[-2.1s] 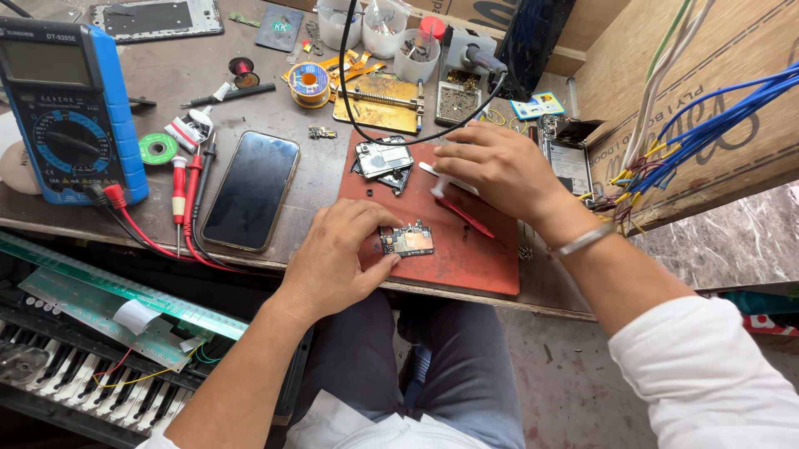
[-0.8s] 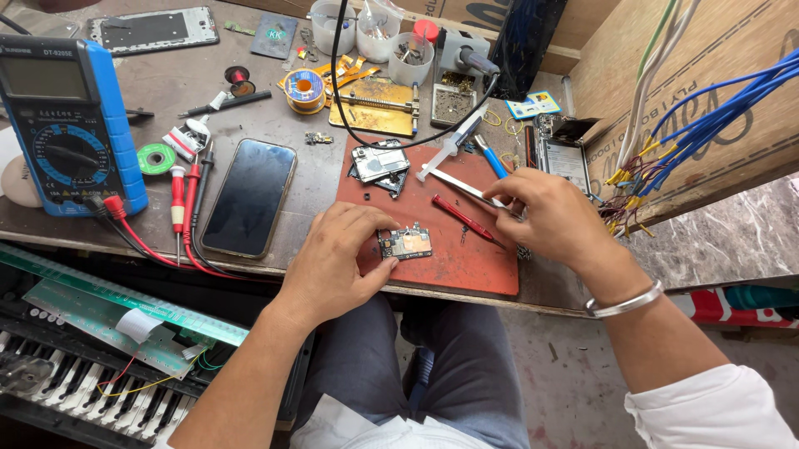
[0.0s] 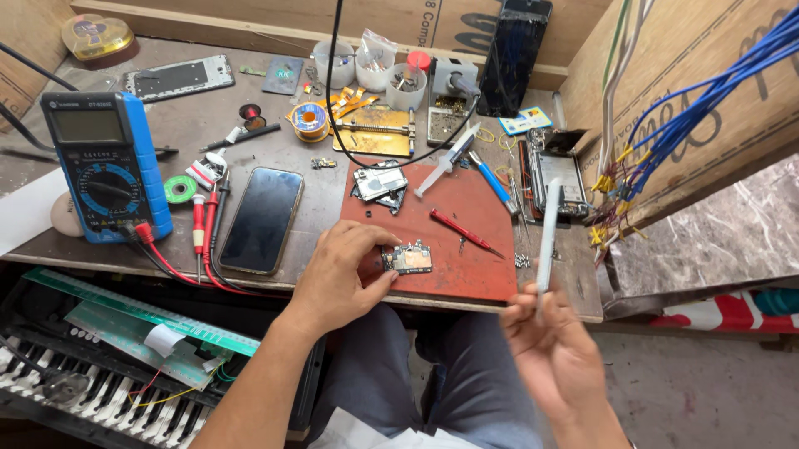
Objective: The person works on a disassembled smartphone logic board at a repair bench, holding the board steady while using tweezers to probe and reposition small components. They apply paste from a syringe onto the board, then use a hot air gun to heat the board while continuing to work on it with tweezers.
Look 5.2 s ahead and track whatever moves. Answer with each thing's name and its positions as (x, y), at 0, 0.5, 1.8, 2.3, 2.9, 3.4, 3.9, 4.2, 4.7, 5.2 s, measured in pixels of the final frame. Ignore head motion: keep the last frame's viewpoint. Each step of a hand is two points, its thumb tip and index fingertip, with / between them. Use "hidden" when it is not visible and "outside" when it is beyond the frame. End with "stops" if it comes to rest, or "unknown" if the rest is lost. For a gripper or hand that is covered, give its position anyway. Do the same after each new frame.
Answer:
silver metal tweezers: (547, 247) (513, 287) (530, 273) stops
left hand: (390, 274)/(391, 246) (400, 287)/(391, 250) (412, 295)/(395, 247) (366, 240)/(352, 255) (367, 245)/(367, 226) (368, 240)/(370, 231) (374, 243)/(374, 234) stops
right hand: (553, 300)/(542, 266) (464, 282)/(475, 271) (493, 253)/(501, 245) stops

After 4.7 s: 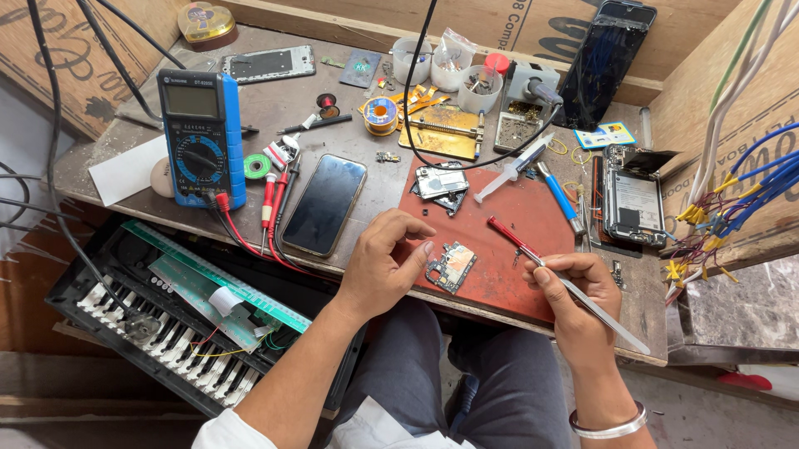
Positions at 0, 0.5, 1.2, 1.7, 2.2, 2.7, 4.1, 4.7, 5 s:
silver metal tweezers: (583, 297) (583, 296) (582, 300) (581, 301) (580, 302) (579, 303) (566, 307) (601, 301) (560, 305)
right hand: (543, 272)/(551, 265) (543, 272)/(551, 265) (541, 273)/(549, 266) (539, 275)/(546, 267) (538, 276)/(548, 268) (536, 277)/(544, 269) (532, 282)/(537, 269) (551, 275)/(555, 265) (526, 280)/(536, 269)

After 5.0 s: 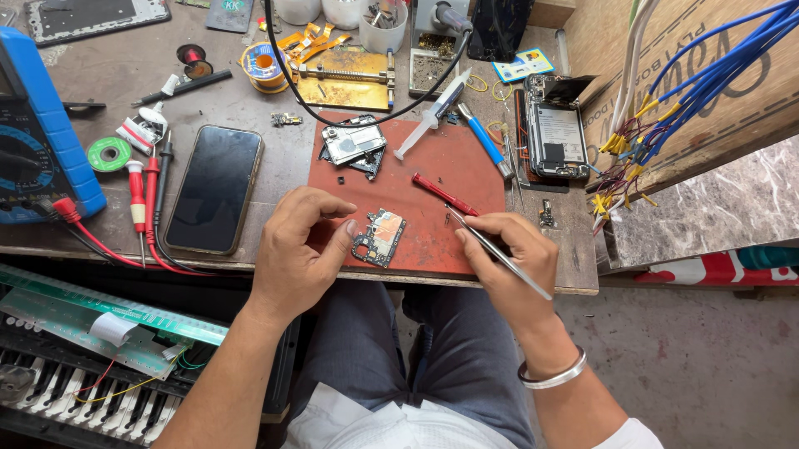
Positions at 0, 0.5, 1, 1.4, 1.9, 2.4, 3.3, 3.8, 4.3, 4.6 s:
silver metal tweezers: (498, 253) (489, 257) (534, 231) (494, 240) (488, 245) (484, 237) (483, 237) (483, 244) stops
left hand: (350, 225)/(346, 213) (350, 224)/(346, 213) (351, 224)/(347, 213) (358, 225)/(353, 212) (388, 258)/(382, 226) (399, 274)/(392, 227) stops
right hand: (462, 234)/(471, 221) (459, 230)/(466, 218) (509, 216)/(505, 215) (464, 235)/(466, 224) (446, 242)/(444, 231) (448, 242)/(440, 230) (447, 243)/(438, 229) (438, 243)/(439, 234) stops

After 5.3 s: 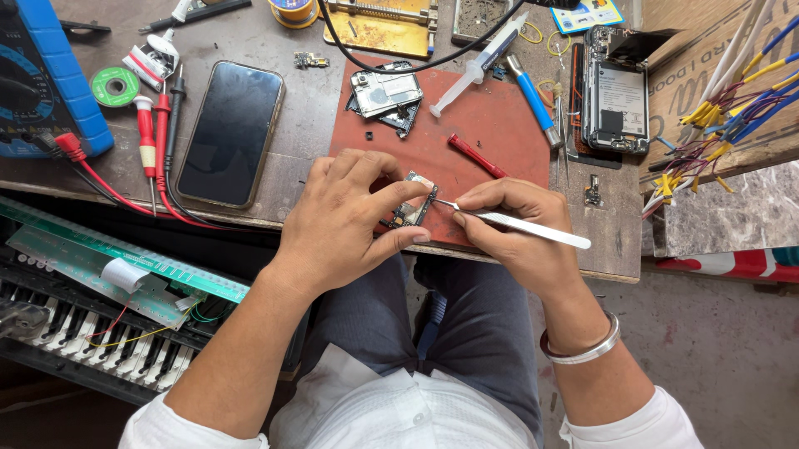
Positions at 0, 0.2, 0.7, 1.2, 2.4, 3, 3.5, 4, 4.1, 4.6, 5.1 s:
silver metal tweezers: (512, 222) (511, 222) (511, 224) (513, 218) (520, 220) (520, 207) (518, 204) (523, 204) (523, 206) (505, 235) (503, 239)
right hand: (462, 217)/(463, 207) (463, 218)/(462, 206) (464, 218)/(462, 207) (464, 214)/(465, 204) (470, 211)/(476, 196) (469, 200)/(472, 190) (469, 201)/(468, 190) (475, 196)/(474, 188) (474, 196)/(476, 189) (458, 208)/(468, 203) (458, 212)/(467, 211)

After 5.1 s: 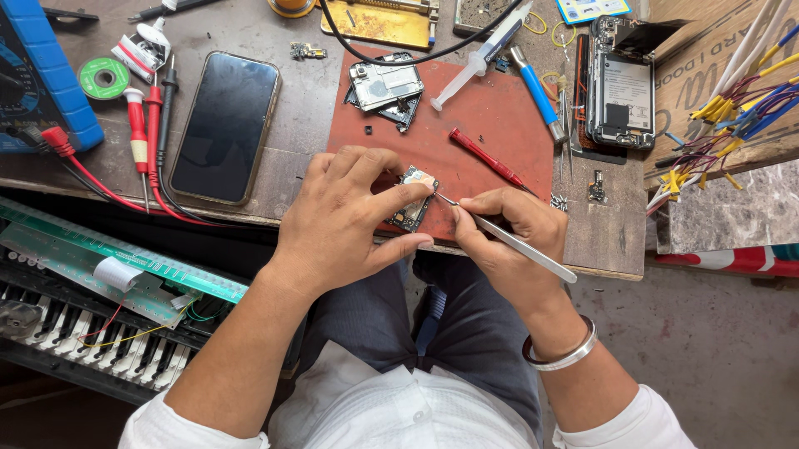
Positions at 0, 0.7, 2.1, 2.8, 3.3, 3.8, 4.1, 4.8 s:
silver metal tweezers: (504, 236) (507, 236) (504, 237) (506, 238) (510, 238) (521, 239) (531, 236) (528, 218)
left hand: (428, 244)/(426, 186) (429, 242)/(425, 183) (427, 242)/(424, 188) (427, 229)/(427, 190) (425, 231)/(428, 186) (429, 236)/(424, 174) (429, 238)/(422, 172) (393, 202)/(392, 164)
right hand: (459, 208)/(468, 207) (459, 207)/(469, 204) (461, 217)/(461, 207) (463, 220)/(462, 210) (466, 217)/(466, 207) (474, 213)/(480, 207) (484, 206)/(495, 200) (486, 192)/(497, 182)

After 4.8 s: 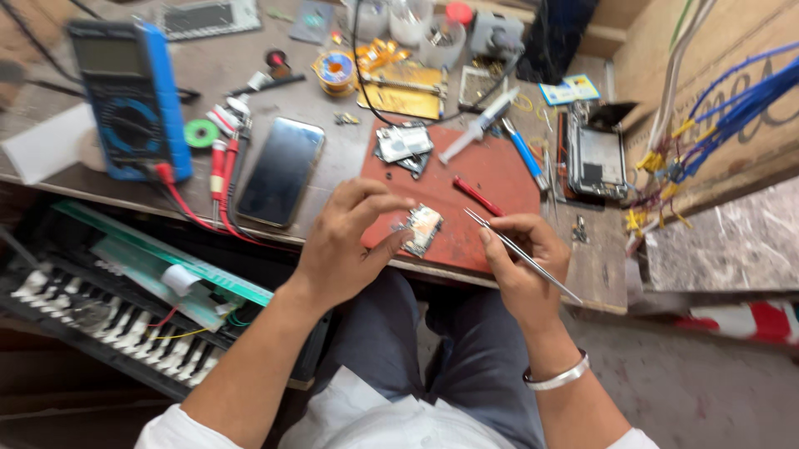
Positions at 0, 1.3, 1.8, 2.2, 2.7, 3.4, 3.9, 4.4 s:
silver metal tweezers: (523, 256) hidden hidden (592, 242) (624, 306) (622, 325) (535, 238) (525, 229)
black hot air gun: hidden hidden hidden outside (365, 204) (465, 373) (297, 155) (312, 141)

